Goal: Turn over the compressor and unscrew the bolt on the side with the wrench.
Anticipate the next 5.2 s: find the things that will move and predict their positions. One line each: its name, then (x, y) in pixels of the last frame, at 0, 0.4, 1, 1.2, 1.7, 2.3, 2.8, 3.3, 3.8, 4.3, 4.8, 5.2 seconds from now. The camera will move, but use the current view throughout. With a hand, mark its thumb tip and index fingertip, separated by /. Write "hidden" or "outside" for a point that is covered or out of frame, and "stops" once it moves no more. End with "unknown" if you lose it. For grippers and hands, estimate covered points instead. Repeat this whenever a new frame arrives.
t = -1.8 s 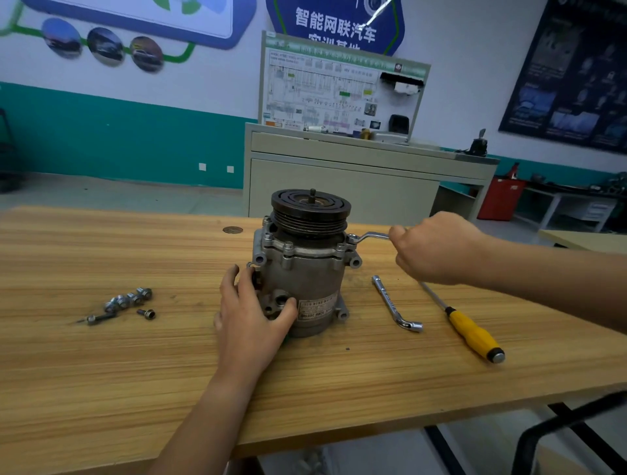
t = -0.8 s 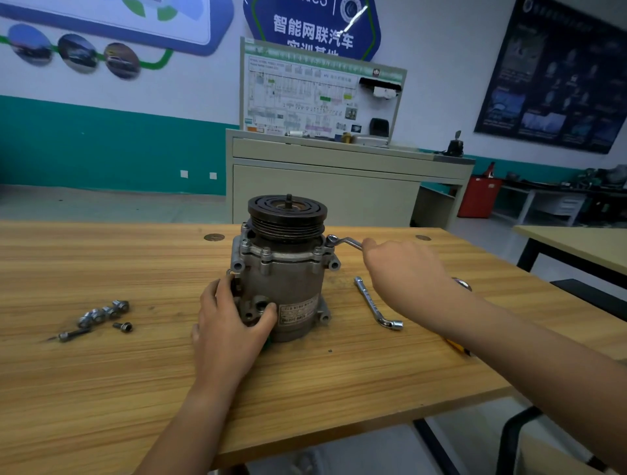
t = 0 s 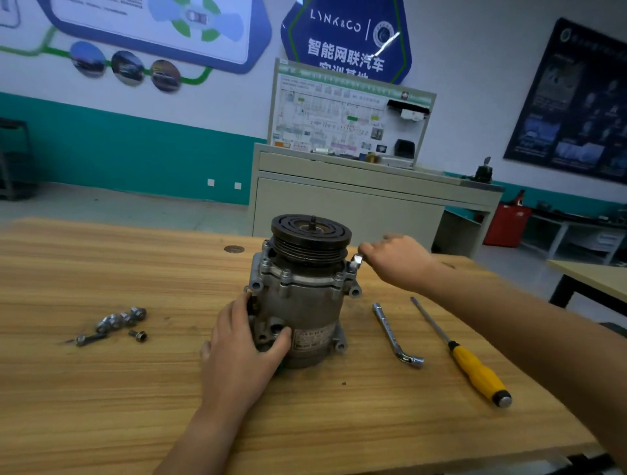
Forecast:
silver offset ring wrench: (361, 257) (396, 247) (379, 267) (381, 260) (401, 223) (370, 265) (372, 254) (398, 248) (373, 267) (375, 263) (373, 255) (394, 231)
right hand: (367, 252)/(359, 245) (392, 259)/(385, 248) (387, 275)/(390, 273) (404, 261)/(389, 255) (384, 233)/(381, 224) (393, 278)/(376, 243) (390, 253)/(381, 248) (388, 253)/(385, 256) (397, 280)/(387, 271) (396, 273)/(390, 265) (393, 253)/(377, 241) (390, 239)/(393, 239)

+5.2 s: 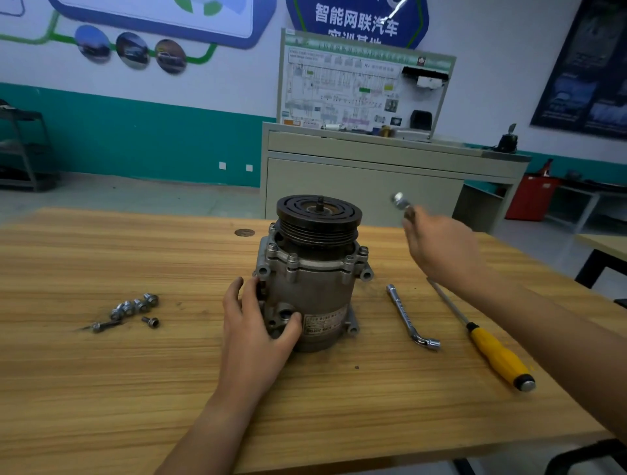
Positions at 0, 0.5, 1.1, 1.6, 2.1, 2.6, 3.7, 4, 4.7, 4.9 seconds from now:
silver offset ring wrench: (408, 210) (389, 250) (392, 246) (384, 207) (396, 246) (390, 242) (398, 250) (388, 247) (385, 203) (433, 206)
right hand: (403, 217)/(406, 218) (404, 259)/(393, 250) (406, 253)/(395, 238) (391, 208)/(387, 200) (408, 254)/(394, 241) (416, 247)/(384, 219) (417, 258)/(393, 225) (405, 257)/(391, 240) (381, 203)/(374, 186) (422, 216)/(418, 218)

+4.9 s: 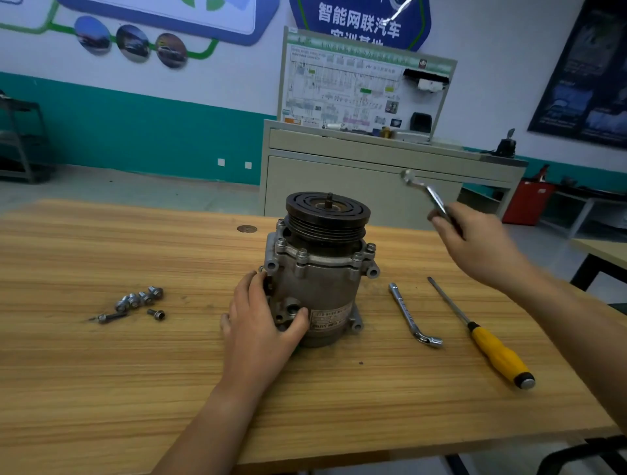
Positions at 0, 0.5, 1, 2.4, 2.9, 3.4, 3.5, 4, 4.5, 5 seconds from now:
silver offset ring wrench: (440, 206) (404, 249) (374, 232) (402, 238) (408, 191) (389, 246) (391, 243) (375, 233) (426, 243) (404, 241)
left hand: (303, 305)/(261, 266) (302, 307)/(260, 266) (303, 306)/(262, 265) (302, 305)/(265, 264) (305, 305)/(267, 262) (304, 306)/(265, 261) (304, 305)/(265, 261) (302, 302)/(264, 263) (290, 294)/(261, 263) (289, 296)/(264, 266)
right hand: (430, 215)/(424, 217) (430, 265)/(417, 246) (383, 224)/(364, 212) (413, 234)/(400, 222) (398, 202)/(396, 191) (420, 255)/(399, 239) (412, 248)/(400, 239) (389, 226)/(376, 221) (422, 245)/(415, 230) (414, 245)/(402, 231)

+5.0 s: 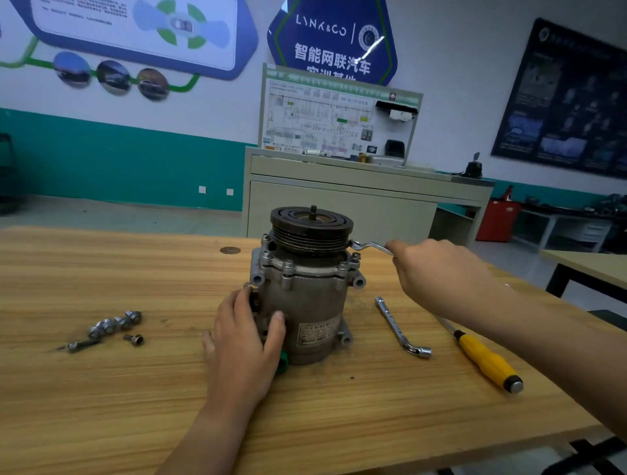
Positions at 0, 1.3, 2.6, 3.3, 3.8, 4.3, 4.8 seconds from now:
silver offset ring wrench: (387, 251) (381, 220) (375, 232) (384, 253) (374, 241) (409, 219) (381, 251)
left hand: (276, 311)/(249, 282) (301, 324)/(250, 272) (300, 320)/(250, 276) stops
right hand: (396, 254)/(384, 242) (375, 229)/(374, 217) (382, 236)/(371, 222) (400, 269)/(395, 256) (386, 234)/(377, 233) (405, 227)/(399, 221) (398, 260)/(390, 253)

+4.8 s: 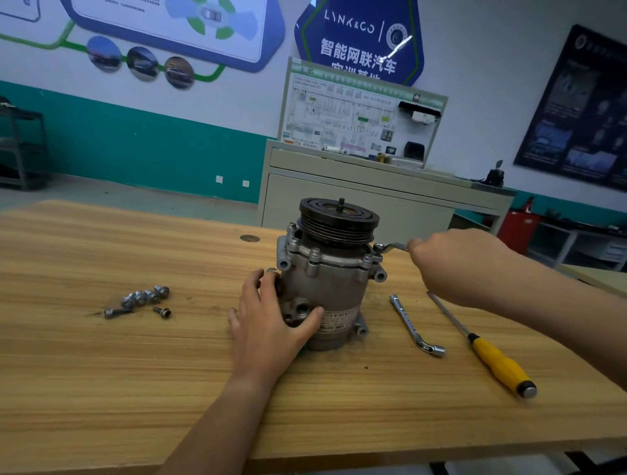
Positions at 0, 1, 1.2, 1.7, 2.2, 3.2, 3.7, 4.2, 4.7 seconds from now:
silver offset ring wrench: (405, 248) (422, 247) (414, 250) (410, 242) (401, 203) (394, 234) (427, 213) (404, 247) (383, 234)
right hand: (422, 257)/(413, 251) (433, 258)/(413, 235) (438, 268)/(414, 235) (431, 243)/(405, 222) (404, 204)/(397, 191) (408, 231)/(396, 226) (420, 218)/(415, 221) (413, 256)/(414, 253) (396, 227)/(375, 213)

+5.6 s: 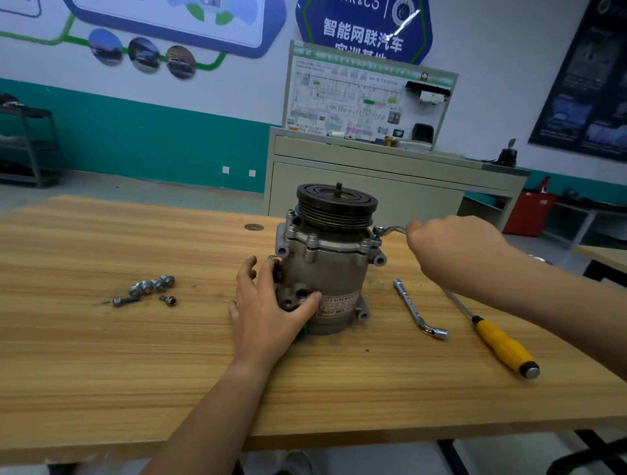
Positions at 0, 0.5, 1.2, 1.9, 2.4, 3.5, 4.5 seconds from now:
silver offset ring wrench: (403, 230) (398, 223) (414, 235) (396, 220) (424, 186) (410, 225) (431, 234)
right hand: (427, 240)/(417, 234) (412, 222)/(402, 219) (433, 239)/(413, 221) (417, 206)/(391, 198) (424, 192)/(419, 188) (429, 226)/(413, 217) (435, 239)/(434, 244)

